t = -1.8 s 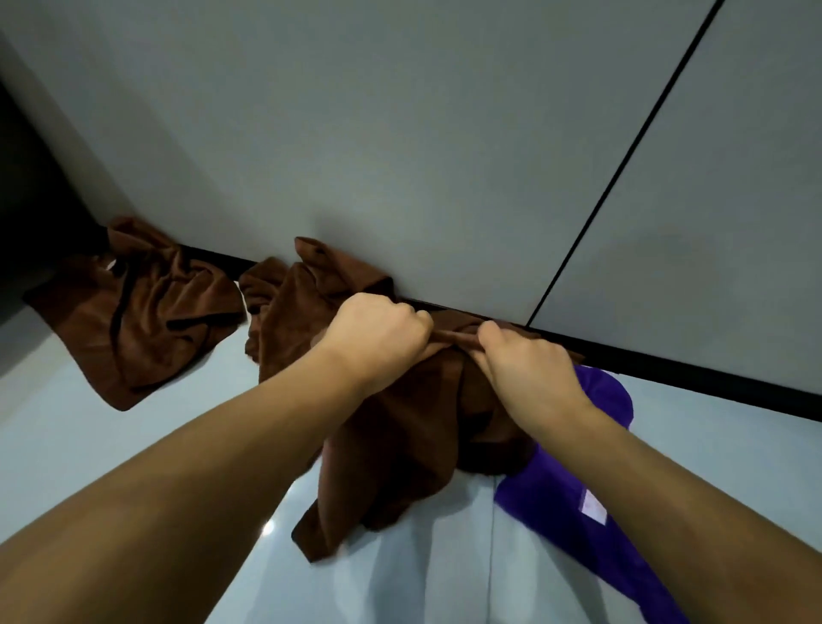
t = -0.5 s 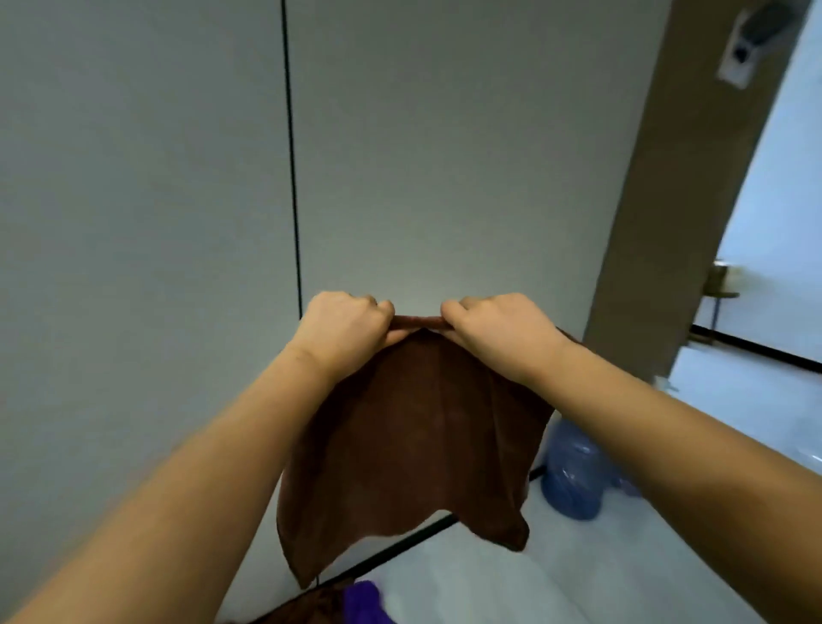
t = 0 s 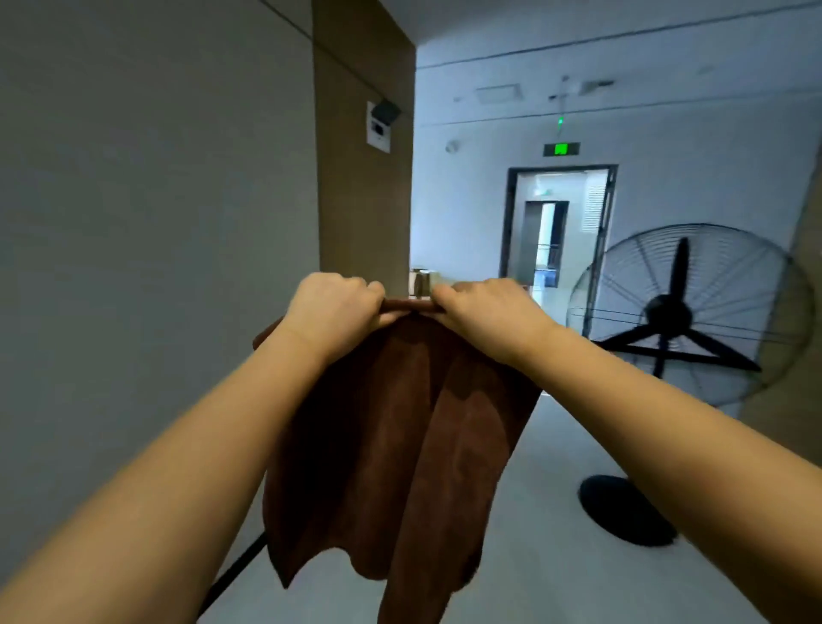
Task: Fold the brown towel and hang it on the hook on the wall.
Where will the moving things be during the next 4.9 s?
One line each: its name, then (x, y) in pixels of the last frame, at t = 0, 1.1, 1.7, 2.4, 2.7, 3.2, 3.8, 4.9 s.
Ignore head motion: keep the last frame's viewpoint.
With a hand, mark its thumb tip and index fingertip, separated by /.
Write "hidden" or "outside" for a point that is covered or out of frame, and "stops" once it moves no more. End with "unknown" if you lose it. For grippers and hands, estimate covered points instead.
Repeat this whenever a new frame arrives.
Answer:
brown towel: (392, 444) outside outside outside outside outside outside outside
left hand: (412, 307)/(373, 292) outside outside outside outside outside outside outside
right hand: (421, 304)/(434, 291) outside outside outside outside outside outside outside

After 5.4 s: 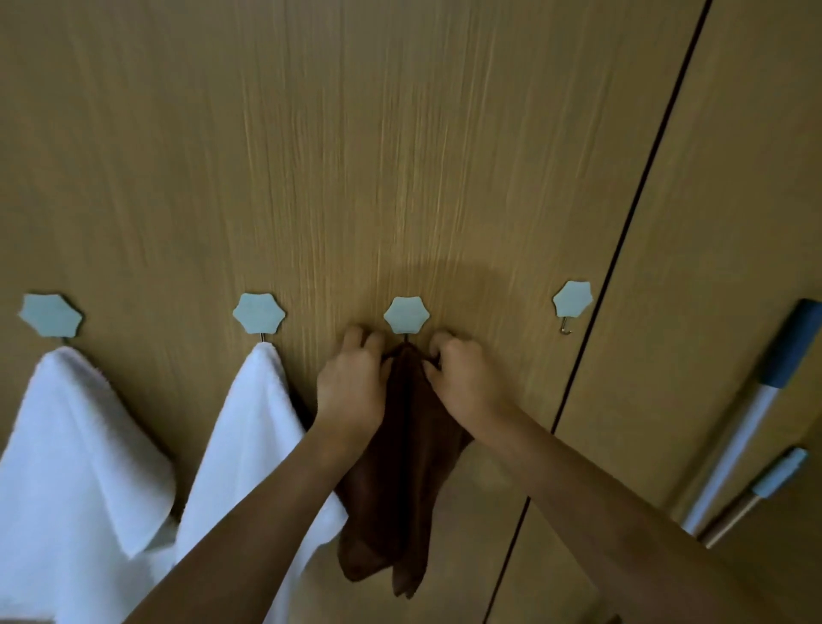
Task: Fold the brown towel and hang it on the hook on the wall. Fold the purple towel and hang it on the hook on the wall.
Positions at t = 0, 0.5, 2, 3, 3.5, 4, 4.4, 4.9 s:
brown towel: (398, 470) (401, 473) (373, 524) hidden hidden hidden hidden hidden
left hand: (390, 348)/(380, 345) (410, 402)/(391, 374) (209, 622)/(204, 619) unknown
right hand: (420, 351)/(431, 353) (409, 394)/(418, 367) (264, 595)/(291, 538) unknown

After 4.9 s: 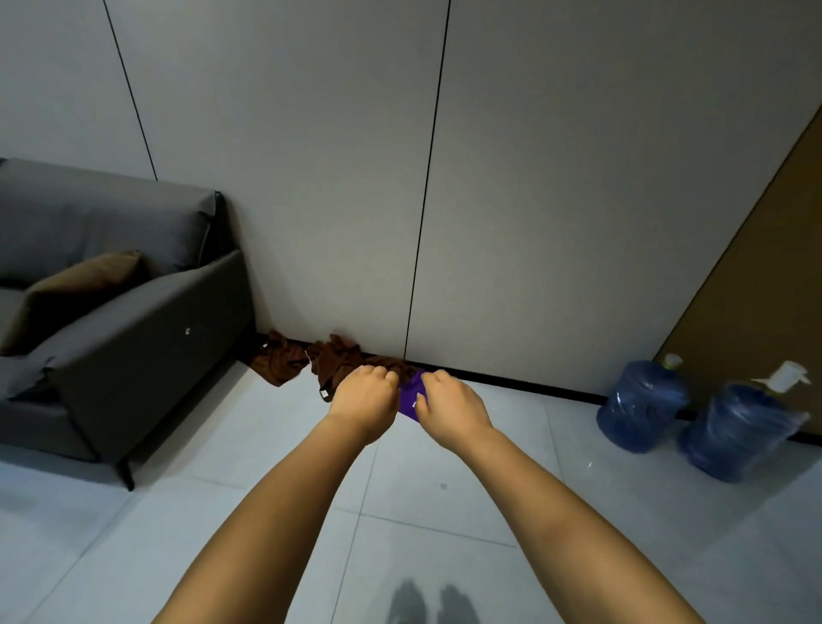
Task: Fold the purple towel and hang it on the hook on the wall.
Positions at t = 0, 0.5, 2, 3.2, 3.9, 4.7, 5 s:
left hand: (397, 380)/(391, 375) (418, 287)/(411, 288) (401, 429)/(399, 420) (401, 397)/(398, 397) (402, 387)/(398, 387) (421, 360)/(425, 357) (422, 363)/(427, 357)
right hand: (420, 387)/(422, 379) (437, 281)/(439, 284) (415, 420)/(418, 410) (421, 426)/(419, 416) (426, 381)/(425, 384) (422, 353)/(419, 354) (421, 352)/(419, 355)

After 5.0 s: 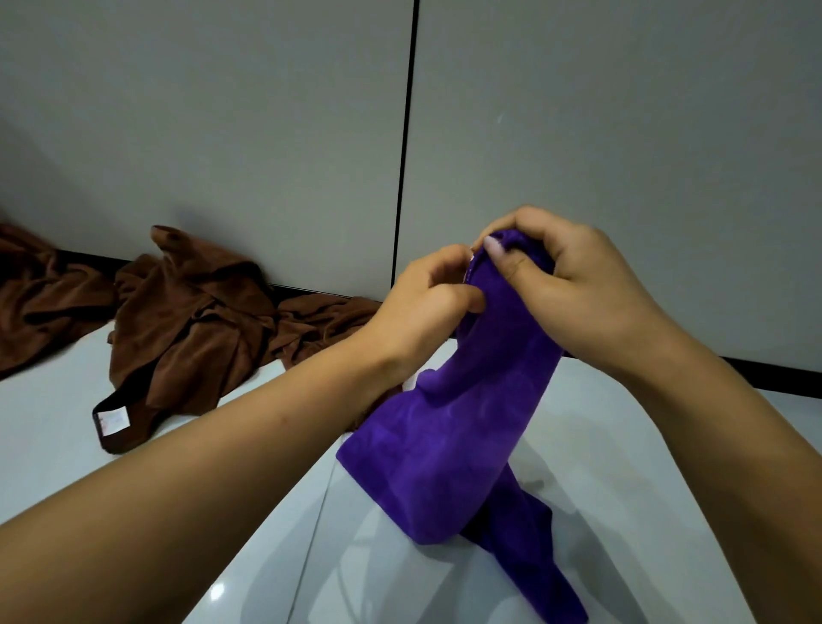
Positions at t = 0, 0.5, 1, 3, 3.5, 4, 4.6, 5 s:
purple towel: (460, 431) (468, 424) (481, 405) hidden hidden (435, 426) (394, 398) (395, 396)
left hand: (480, 307)/(499, 277) (501, 304)/(475, 333) (443, 340)/(427, 359) unknown
right hand: (479, 239)/(471, 251) (501, 239)/(502, 245) (571, 217)/(567, 221) unknown

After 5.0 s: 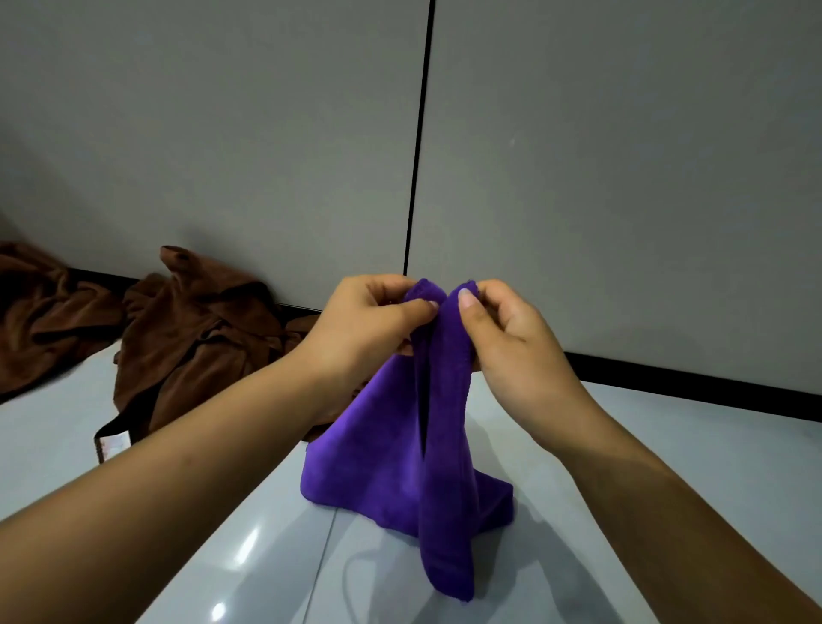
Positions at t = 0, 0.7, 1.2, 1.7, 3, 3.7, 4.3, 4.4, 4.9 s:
purple towel: (408, 444) (403, 451) (377, 412) (346, 404) (357, 367) (426, 341) (443, 378) (439, 372) (433, 347)
left hand: (433, 305)/(455, 307) (435, 346)/(435, 328) (358, 243)/(406, 235) (340, 206)/(406, 187) (263, 181)/(316, 142) (214, 235)/(249, 200) (227, 227)/(261, 198) (230, 236)/(266, 211) (213, 240)/(256, 210)
right hand: (456, 286)/(437, 308) (466, 339)/(407, 325) (416, 325)/(418, 264) (358, 351)/(378, 313) (410, 448)/(418, 443) (614, 257)/(639, 274) (611, 286)/(652, 289) (607, 286)/(649, 289) (631, 263)/(652, 275)

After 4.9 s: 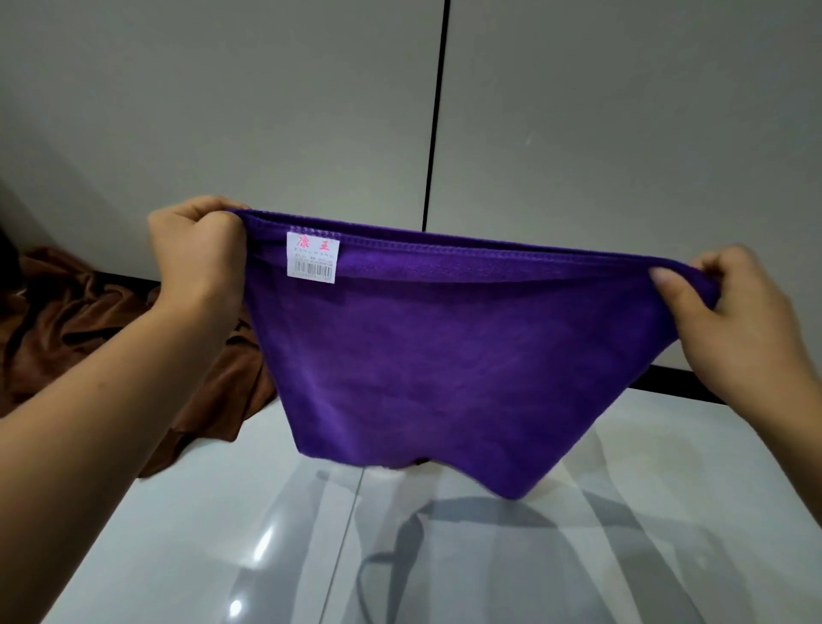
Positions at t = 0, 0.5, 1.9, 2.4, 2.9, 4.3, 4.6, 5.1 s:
purple towel: (450, 347) (507, 403) (433, 402) (397, 372) (445, 347) (509, 440) (495, 437) (483, 416)
left hand: (235, 243)/(276, 213) (270, 338)/(282, 329) (422, 179)/(439, 188) (283, 167)/(305, 182) (220, 194)/(235, 206) (482, 360)/(519, 333) (507, 353)/(490, 354) (434, 316)/(402, 352)
right hand: (652, 262)/(674, 274) (674, 204)/(672, 222) (470, 356)/(467, 343) (536, 365)/(539, 385) (621, 257)/(637, 280) (517, 295)/(519, 304) (535, 276)/(537, 283) (555, 255)/(552, 266)

